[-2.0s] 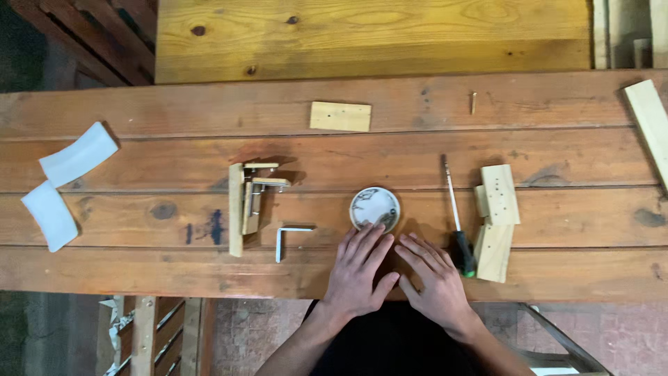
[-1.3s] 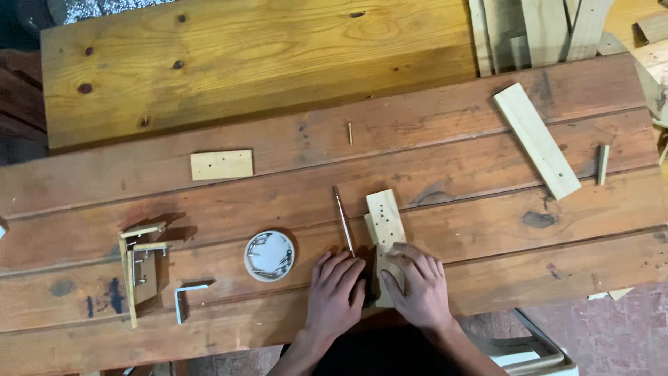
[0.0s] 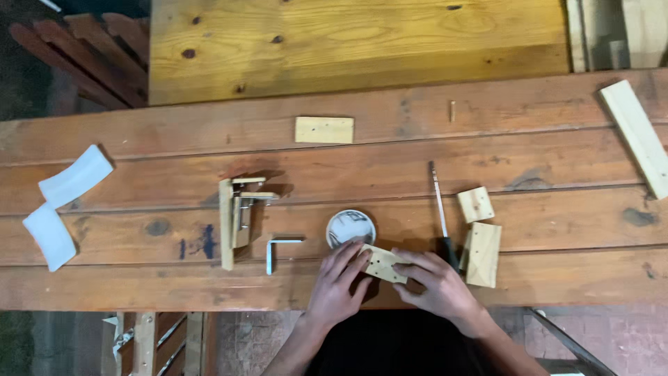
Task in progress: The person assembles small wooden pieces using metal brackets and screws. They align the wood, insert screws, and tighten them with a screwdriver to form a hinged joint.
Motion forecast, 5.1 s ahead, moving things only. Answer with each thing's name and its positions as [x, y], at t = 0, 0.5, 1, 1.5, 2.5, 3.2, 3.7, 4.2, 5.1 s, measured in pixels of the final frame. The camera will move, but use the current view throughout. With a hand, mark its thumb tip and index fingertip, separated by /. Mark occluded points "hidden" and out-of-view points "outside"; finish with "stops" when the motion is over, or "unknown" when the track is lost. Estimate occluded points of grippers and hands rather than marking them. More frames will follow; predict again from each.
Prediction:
rectangular wooden plate with many drilled holes: [384, 264] [359, 280] [363, 256] [358, 244] [354, 254] stops
left hand: [370, 279]/[370, 252] [351, 291]/[347, 278] [348, 268]/[349, 261] [349, 257]/[345, 250] [346, 259]/[344, 253] [348, 262]/[344, 257] [348, 261]/[345, 256] stops
right hand: [395, 286]/[395, 273] [381, 295]/[377, 285] [383, 267]/[376, 261] [376, 250]/[369, 244] [361, 225]/[370, 227] [359, 222]/[363, 223] [362, 221]/[365, 224] [361, 258]/[362, 256] [365, 222]/[369, 219]

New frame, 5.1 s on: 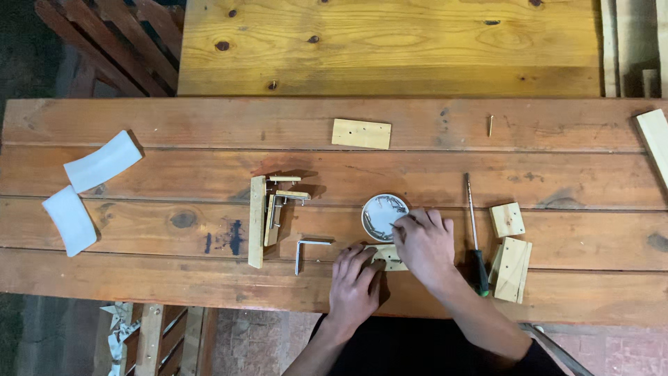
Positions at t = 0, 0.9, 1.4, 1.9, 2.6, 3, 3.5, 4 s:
metal L-bracket: [303, 244] [303, 244] [303, 244] [299, 246] [342, 251] [372, 260] stops
left hand: [378, 269]/[382, 262] [371, 276]/[381, 269] [347, 277]/[349, 266] [294, 261]/[286, 253] [327, 267]/[327, 248] [359, 269]/[363, 256] stops
right hand: [395, 229]/[398, 227] [405, 250]/[403, 244] [361, 257]/[363, 256] [316, 250]/[323, 244] [359, 253]/[359, 245] [388, 263]/[382, 256] [396, 276]/[394, 275] [392, 276]/[388, 277]

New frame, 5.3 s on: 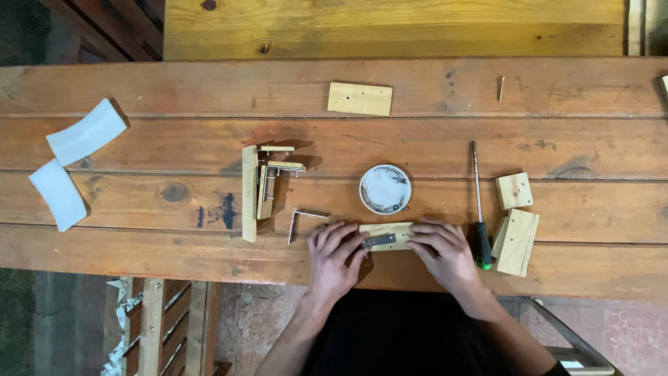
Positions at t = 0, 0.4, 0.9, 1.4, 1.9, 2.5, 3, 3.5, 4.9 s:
rectangular wooden plate with many drilled holes: [387, 236] [390, 236] [392, 237] [388, 231] [385, 247] [401, 255] [411, 253] [410, 253] [402, 261]
metal L-bracket: [378, 240] [392, 248] [391, 247] [389, 242] [392, 256] [400, 260] [402, 246] [403, 245] [394, 250]
left hand: [365, 247]/[366, 235] [378, 255]/[379, 243] [381, 253]/[381, 243] [372, 254]/[373, 242] [383, 279]/[384, 265] [396, 265]/[388, 247] [391, 252]/[396, 229] [387, 248]/[394, 241] [382, 253]/[381, 249]
right hand: [407, 240]/[409, 239] [410, 240]/[407, 239] [407, 243]/[408, 241] [410, 243]/[408, 242] [400, 249]/[395, 248] [403, 251]/[398, 247] [416, 246]/[416, 245] [422, 239]/[416, 239] [413, 265]/[408, 267]

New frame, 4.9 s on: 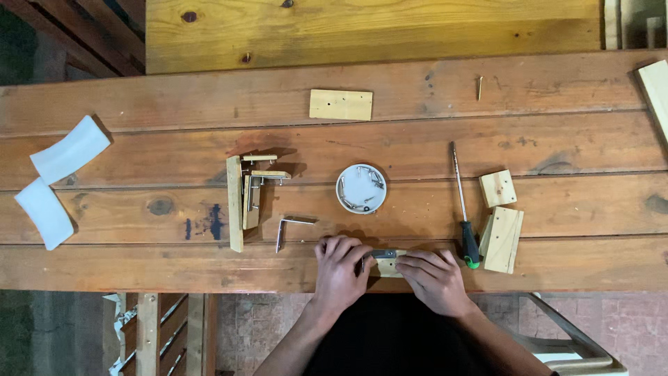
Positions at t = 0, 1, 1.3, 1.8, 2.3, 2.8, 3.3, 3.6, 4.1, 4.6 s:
screwdriver with black and green handle: [464, 219] [464, 219] [464, 219] [464, 219] [464, 219] [464, 219] [464, 219] [460, 217] [432, 218] [452, 267]
left hand: [372, 257]/[371, 253] [401, 297]/[392, 264] [393, 290]/[387, 262] [385, 290]/[386, 260] [386, 292]/[388, 262] [390, 290]/[389, 259] [396, 283]/[395, 258] [395, 286]/[396, 254] stops
right hand: [402, 268]/[398, 269] [405, 260]/[403, 253] [398, 259]/[395, 252] [393, 261]/[390, 260] [390, 260]/[388, 258] [392, 262]/[390, 258] [403, 266]/[401, 253] [444, 256]/[470, 228] [445, 267]/[420, 242] [436, 284]/[451, 263]

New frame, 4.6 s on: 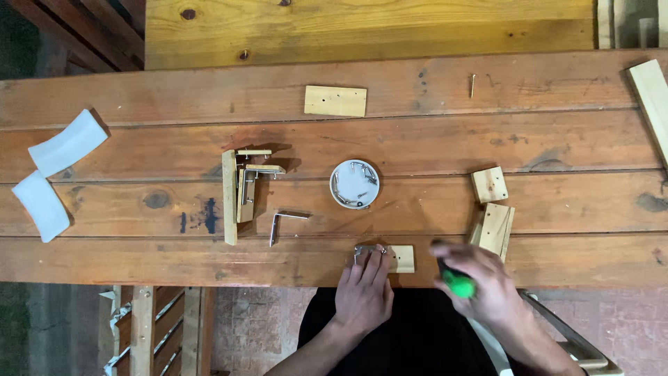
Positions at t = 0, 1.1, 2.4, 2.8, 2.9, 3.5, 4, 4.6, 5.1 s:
screwdriver with black and green handle: [441, 261] [398, 281] [399, 278] [397, 280] [398, 280] [397, 286] [394, 289] [403, 277] [402, 271]
right hand: [427, 279]/[441, 257] [435, 324]/[408, 288] [400, 311]/[408, 283] [422, 319]/[398, 290] [422, 310]/[400, 290] [397, 331]/[409, 304] [405, 334]/[394, 320] [410, 309]/[416, 284] [401, 303]/[405, 276]

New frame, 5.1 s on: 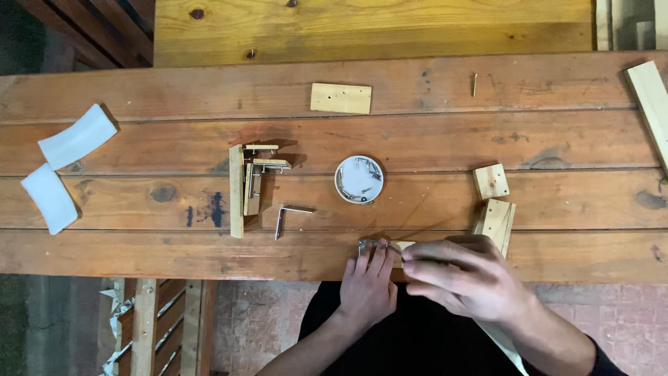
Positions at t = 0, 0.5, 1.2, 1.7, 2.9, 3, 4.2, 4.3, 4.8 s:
left hand: [389, 283]/[391, 248] [390, 283]/[390, 249] [391, 281]/[391, 249] [394, 279]/[392, 248] [398, 273]/[392, 243] stops
right hand: [407, 290]/[411, 263] [417, 293]/[412, 271] [421, 316]/[412, 288] [430, 292]/[416, 282] [403, 305]/[409, 279] [398, 307]/[407, 276] [412, 308]/[408, 284] [404, 309]/[406, 283] [397, 310]/[400, 286]

